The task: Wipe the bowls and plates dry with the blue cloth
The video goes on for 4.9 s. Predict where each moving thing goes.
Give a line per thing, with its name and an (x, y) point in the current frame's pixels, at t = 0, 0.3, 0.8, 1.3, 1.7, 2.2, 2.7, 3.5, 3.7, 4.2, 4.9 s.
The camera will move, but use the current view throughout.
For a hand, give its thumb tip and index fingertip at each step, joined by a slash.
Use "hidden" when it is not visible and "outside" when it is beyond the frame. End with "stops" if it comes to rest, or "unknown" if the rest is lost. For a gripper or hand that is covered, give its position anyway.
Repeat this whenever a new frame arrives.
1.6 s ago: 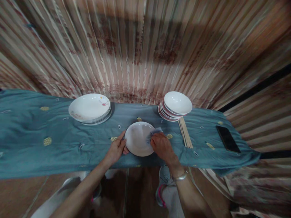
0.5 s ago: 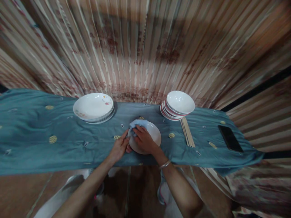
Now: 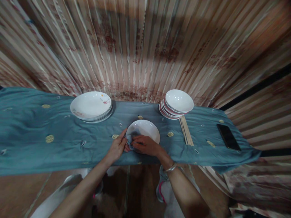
light blue cloth: (132, 139) (141, 144) (149, 136) (139, 130) (136, 140) (146, 147) (154, 133) (148, 123) (143, 121) (133, 125) (131, 144)
right hand: (133, 144)/(132, 150) (139, 144)/(142, 151) (149, 136)/(148, 136) (138, 135)/(135, 132) (139, 145)/(131, 144) (149, 149)/(144, 151) (157, 138)/(153, 140) (147, 129)/(146, 122) (142, 131)/(141, 121) (133, 137)/(130, 127) (131, 152)/(128, 152)

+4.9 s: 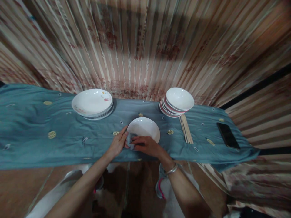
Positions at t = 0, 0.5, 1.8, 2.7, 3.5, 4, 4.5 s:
light blue cloth: (131, 140) (142, 146) (148, 119) (132, 122) (131, 142) (148, 142) (153, 127)
left hand: (129, 132)/(128, 126) (130, 133)/(127, 127) (130, 132)/(125, 127) stops
right hand: (132, 148)/(128, 148) (146, 151)/(142, 151) (151, 124)/(147, 117) (136, 127)/(127, 123) (137, 146)/(128, 147) (151, 143)/(146, 146) (151, 132)/(146, 132)

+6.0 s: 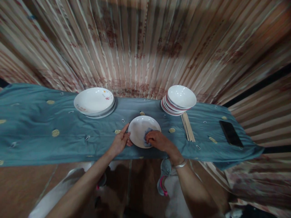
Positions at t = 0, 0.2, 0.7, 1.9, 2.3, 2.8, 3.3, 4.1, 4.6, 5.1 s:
shallow white bowl: (144, 131) (144, 131) (144, 131) (145, 131) (145, 132) (145, 131) (144, 131) (144, 130) (144, 122) (145, 126)
light blue cloth: (148, 136) (152, 135) (158, 124) (143, 121) (136, 127) (140, 143) (157, 134) (161, 127) (164, 119) (149, 112)
left hand: (132, 132)/(128, 125) (132, 131)/(128, 125) (132, 132)/(128, 125) (132, 132)/(129, 125) (131, 130)/(129, 125) (131, 130)/(129, 125) (132, 130)/(126, 123) (148, 147)/(150, 146) (143, 129)/(144, 131) (138, 124)/(137, 126)
right hand: (149, 140)/(146, 145) (152, 137)/(150, 142) (155, 129)/(153, 133) (139, 130)/(135, 123) (135, 137)/(129, 135) (142, 151)/(139, 151) (162, 142)/(159, 143) (162, 124)/(160, 122) (167, 119)/(165, 118) (145, 128)/(142, 115)

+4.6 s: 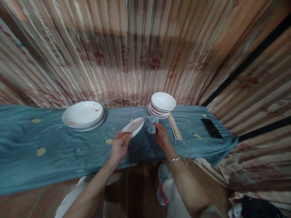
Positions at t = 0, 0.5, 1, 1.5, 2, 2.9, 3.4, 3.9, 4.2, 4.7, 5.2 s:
shallow white bowl: (133, 128) (133, 131) (134, 131) (130, 131) (127, 131) (128, 130) (132, 128) (133, 130) (132, 131) stops
light blue cloth: (151, 124) (135, 118) (140, 115) (144, 122) (140, 130) (126, 139) (124, 132) (127, 122) (137, 117) (144, 123) (144, 126)
left hand: (132, 134)/(134, 137) (126, 130)/(126, 132) (125, 130)/(126, 132) (118, 128)/(120, 130) (114, 129)/(116, 125) (116, 128)/(119, 127) (119, 129)/(120, 129) (120, 127)/(122, 127) (123, 130)/(125, 130) (121, 128)/(124, 130) (118, 127)/(121, 129)
right hand: (154, 123)/(152, 122) (133, 133)/(129, 121) (137, 127)/(137, 115) (142, 127)/(144, 118) (136, 139)/(139, 129) (123, 156)/(120, 144) (122, 145)/(117, 135) (126, 136)/(123, 125) (134, 129)/(133, 117) (143, 125)/(145, 116) (144, 127)/(145, 120)

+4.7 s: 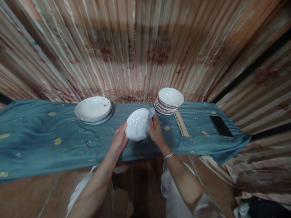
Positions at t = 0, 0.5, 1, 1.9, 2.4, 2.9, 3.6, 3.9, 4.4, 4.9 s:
shallow white bowl: (139, 124) (137, 124) (135, 126) (135, 126) (139, 125) (142, 130) (141, 131) (141, 130) stops
light blue cloth: (151, 117) (150, 121) (149, 125) (135, 136) (129, 125) (134, 122) (145, 124) (144, 129) (138, 122) (145, 122)
left hand: (129, 121)/(131, 124) (126, 121)/(128, 123) (123, 123)/(126, 121) (122, 123)/(127, 120) (122, 123)/(127, 121) (131, 125)/(132, 123) (130, 125)/(131, 123) (129, 125)/(132, 122) (135, 124)/(134, 124) (134, 124)/(132, 126)
right hand: (150, 119)/(152, 111) (151, 121)/(151, 115) (149, 130)/(148, 125) (135, 143)/(132, 139) (129, 136)/(126, 127) (135, 128)/(133, 121) (147, 129)/(144, 124) (145, 138)/(140, 130) (141, 130)/(137, 122) (147, 124)/(145, 117)

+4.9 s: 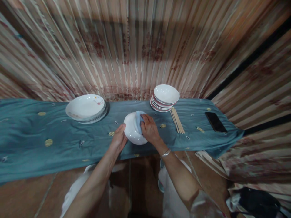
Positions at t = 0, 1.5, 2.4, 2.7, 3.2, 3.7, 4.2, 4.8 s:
shallow white bowl: (137, 128) (138, 128) (131, 128) (127, 126) (129, 124) (133, 124) (133, 129) (128, 128)
light blue cloth: (140, 120) (130, 119) (141, 120) (139, 130) (124, 132) (128, 128) (136, 113) (140, 119)
left hand: (128, 122)/(127, 125) (130, 128)/(132, 122) (118, 126)/(119, 120) (115, 125)/(116, 120) (119, 124)/(120, 120) (127, 127)/(128, 122) (129, 130)/(133, 123) (121, 126)/(123, 121)
right hand: (142, 122)/(140, 115) (130, 126)/(131, 114) (142, 122)/(140, 118) (139, 133)/(140, 125) (127, 142)/(122, 131) (128, 134)/(127, 120) (139, 115)/(136, 107) (142, 116)/(138, 115)

